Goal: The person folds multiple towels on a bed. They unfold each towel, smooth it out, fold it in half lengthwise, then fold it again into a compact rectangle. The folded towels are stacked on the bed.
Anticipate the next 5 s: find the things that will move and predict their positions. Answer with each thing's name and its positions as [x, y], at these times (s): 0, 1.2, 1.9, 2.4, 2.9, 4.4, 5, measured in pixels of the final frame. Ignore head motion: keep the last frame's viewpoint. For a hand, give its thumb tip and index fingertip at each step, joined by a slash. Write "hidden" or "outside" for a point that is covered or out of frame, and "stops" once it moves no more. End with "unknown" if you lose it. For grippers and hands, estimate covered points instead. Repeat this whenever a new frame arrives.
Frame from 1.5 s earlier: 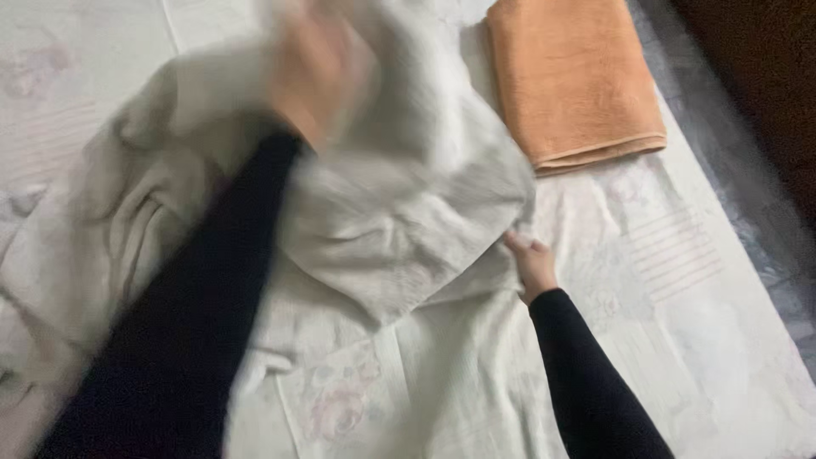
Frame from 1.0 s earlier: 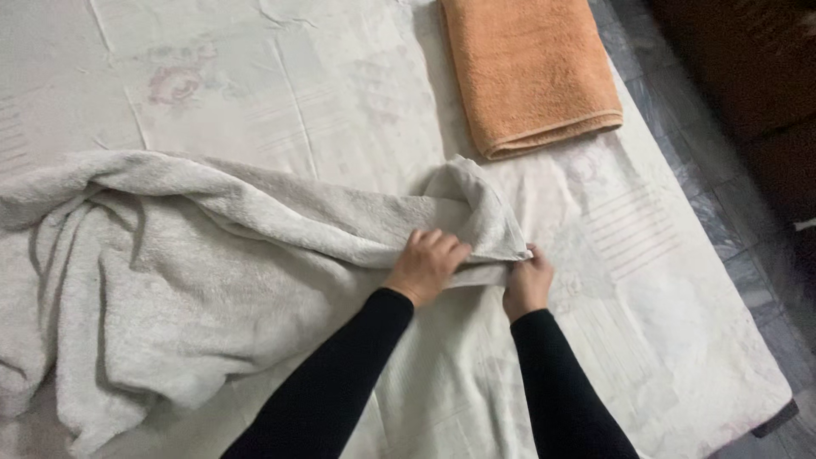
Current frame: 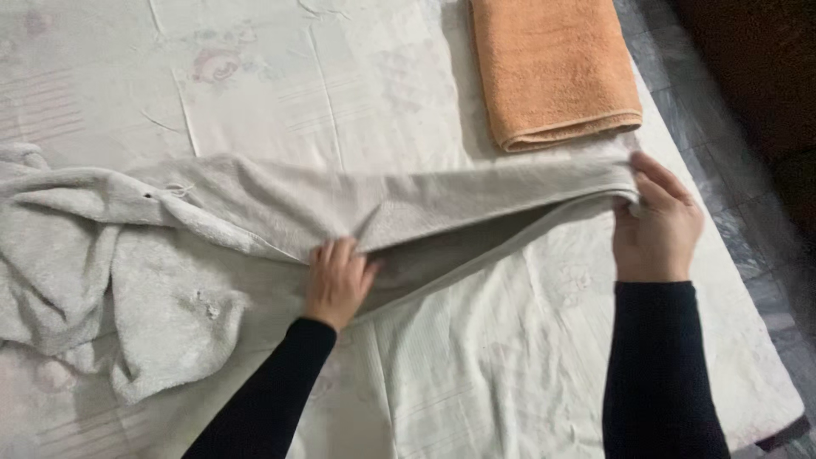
light grey towel: [236, 242] [74, 53] [291, 255] [269, 267] [217, 269] [89, 331] [120, 335]
left hand: [381, 279]/[361, 274] [40, 153]/[35, 121] [343, 356]/[341, 319] [81, 307]/[92, 307] [26, 307]/[19, 291] outside outside/[8, 436]
right hand: [645, 175]/[641, 155] [566, 50]/[553, 32] [577, 251]/[588, 215] [187, 298]/[190, 265] [154, 306]/[166, 286] outside outside

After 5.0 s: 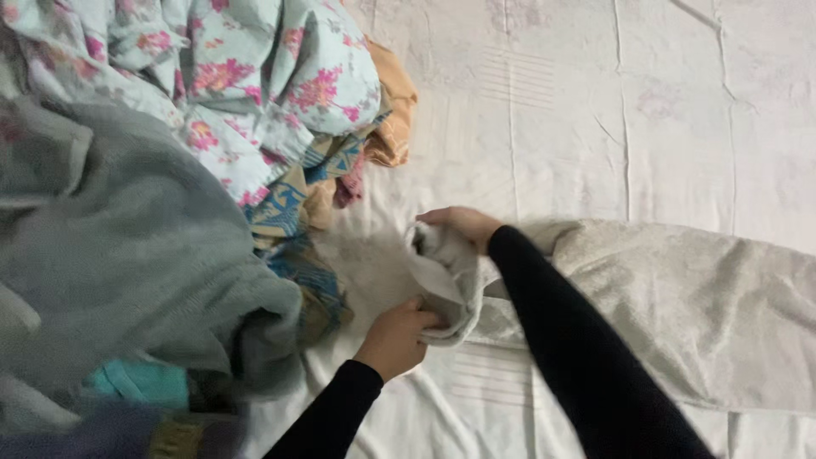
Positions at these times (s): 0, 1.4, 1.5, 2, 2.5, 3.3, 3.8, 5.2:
light grey towel: [625, 293] [601, 302] [613, 311] [609, 307] [584, 297] [587, 301] [651, 303] [678, 313]
left hand: [420, 337]/[440, 324] [349, 302]/[311, 285] [370, 303]/[315, 266] [327, 251]/[312, 240] [356, 185]/[356, 169] [317, 235]/[324, 233] [654, 259]/[593, 215] [464, 357]/[466, 346]
right hand: [424, 217]/[416, 225] [382, 251]/[387, 217] [433, 291]/[448, 249] [473, 272]/[482, 245] [462, 280]/[477, 245] [447, 382]/[466, 311] [522, 365]/[517, 351] [649, 335]/[673, 332]

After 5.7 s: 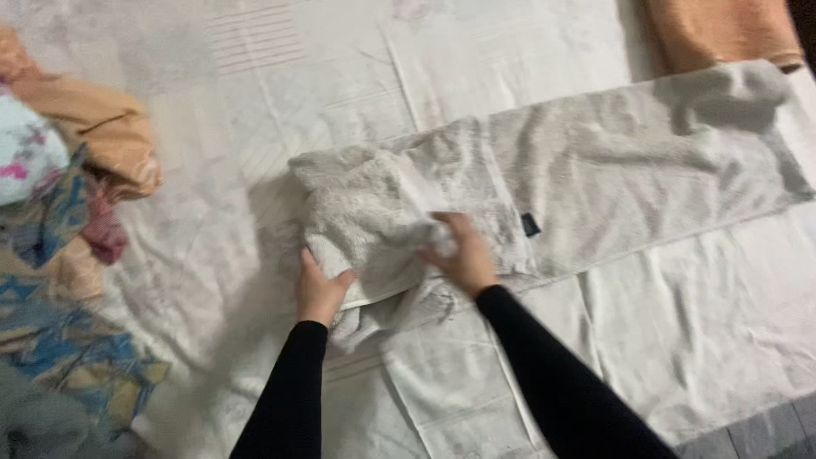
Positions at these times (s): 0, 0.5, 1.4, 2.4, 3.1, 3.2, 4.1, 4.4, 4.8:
light grey towel: [516, 191] [638, 158] [640, 152] [666, 129] outside outside outside outside outside
left hand: [358, 266]/[308, 247] [483, 215]/[440, 194] [519, 271]/[497, 262] [500, 126]/[457, 103] [708, 130]/[689, 99] [714, 131]/[698, 111] [681, 131]/[624, 139] [698, 6]/[639, 10] [627, 83]/[569, 83]
right hand: [421, 248]/[437, 209] [560, 175]/[568, 146] [567, 247]/[565, 237] [574, 225]/[576, 195] [714, 124]/[692, 106] [741, 127]/[717, 113] [792, 112]/[775, 101] outside [717, 26]/outside

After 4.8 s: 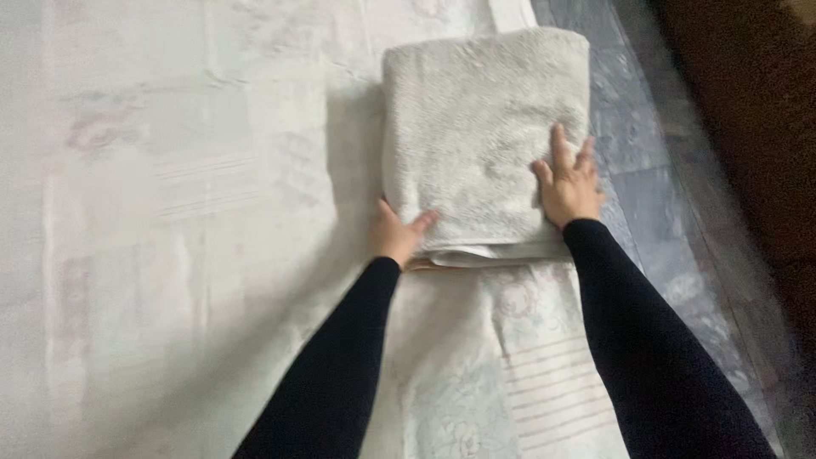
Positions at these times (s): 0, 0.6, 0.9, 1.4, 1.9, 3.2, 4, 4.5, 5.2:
light grey towel: [487, 147] [507, 131] stops
sage green towel: hidden hidden outside outside outside outside [30, 374] [80, 375] [119, 390]
left hand: [435, 215]/[383, 201] [271, 344]/[257, 331] [47, 452]/[53, 441] outside outside outside [76, 439]/[90, 415] [95, 425]/[103, 382] outside
right hand: [536, 163]/[559, 128] [341, 328]/[345, 303] outside outside outside [199, 366]/[202, 326] [305, 407]/[317, 397] [455, 377]/[463, 384] [603, 348]/[599, 329]

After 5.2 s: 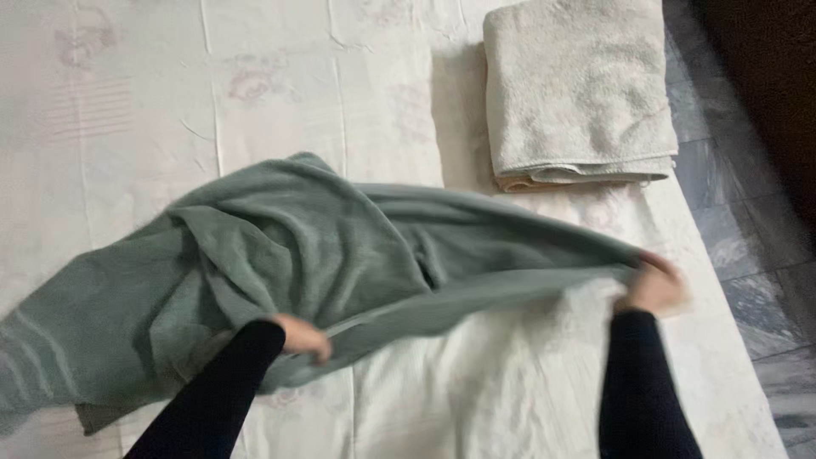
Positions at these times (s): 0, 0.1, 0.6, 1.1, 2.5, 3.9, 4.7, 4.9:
sage green towel: [293, 274] [292, 262] [322, 268] [401, 205] [304, 263] [251, 285] [269, 261] [256, 230]
left hand: [344, 362]/[340, 342] [368, 320]/[347, 312] [377, 189]/[378, 176] [413, 13]/[407, 15] [502, 168]/[485, 166] [390, 214]/[379, 212] [200, 178]/[214, 166] [163, 177]/[172, 149]
right hand: [645, 262]/[642, 248] [656, 275]/[659, 257] [536, 257]/[545, 222] [558, 246]/[590, 215] [538, 238]/[530, 207] [592, 166]/[606, 171] [631, 150]/[648, 149] [625, 153]/[636, 132]

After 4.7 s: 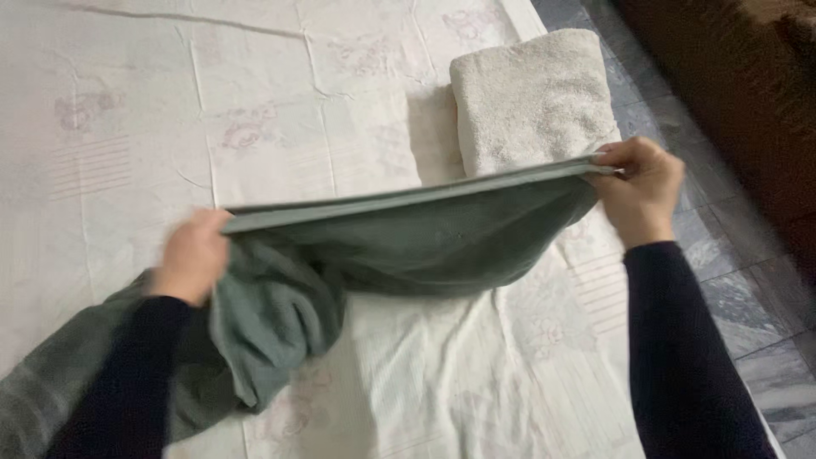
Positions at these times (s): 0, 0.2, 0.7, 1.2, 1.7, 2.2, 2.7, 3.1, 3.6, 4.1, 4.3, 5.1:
sage green towel: [281, 293] [268, 265] [132, 126] [305, 281] [308, 278] [310, 296] [332, 275] [311, 283] [294, 291] [235, 309] [262, 295] [196, 297]
left hand: [207, 224]/[219, 212] [173, 226]/[180, 199] [89, 179]/[100, 150] [263, 379]/[281, 352] [354, 322]/[346, 300] [414, 288]/[436, 227] [418, 267]/[405, 222] [159, 364]/[87, 345] [120, 374]/[102, 363] [64, 406]/[52, 376] [146, 396]/[100, 345] [50, 312]/[34, 312]
right hand: [592, 164]/[606, 161] [588, 166]/[594, 148] [673, 68]/[679, 34] [595, 286]/[587, 278] [539, 248]/[545, 249] [504, 240]/[511, 230] [557, 171]/[570, 152] [370, 278]/[368, 263] [179, 349]/[167, 333] [128, 380]/[92, 331] [138, 367]/[113, 343] [32, 232]/[11, 218]

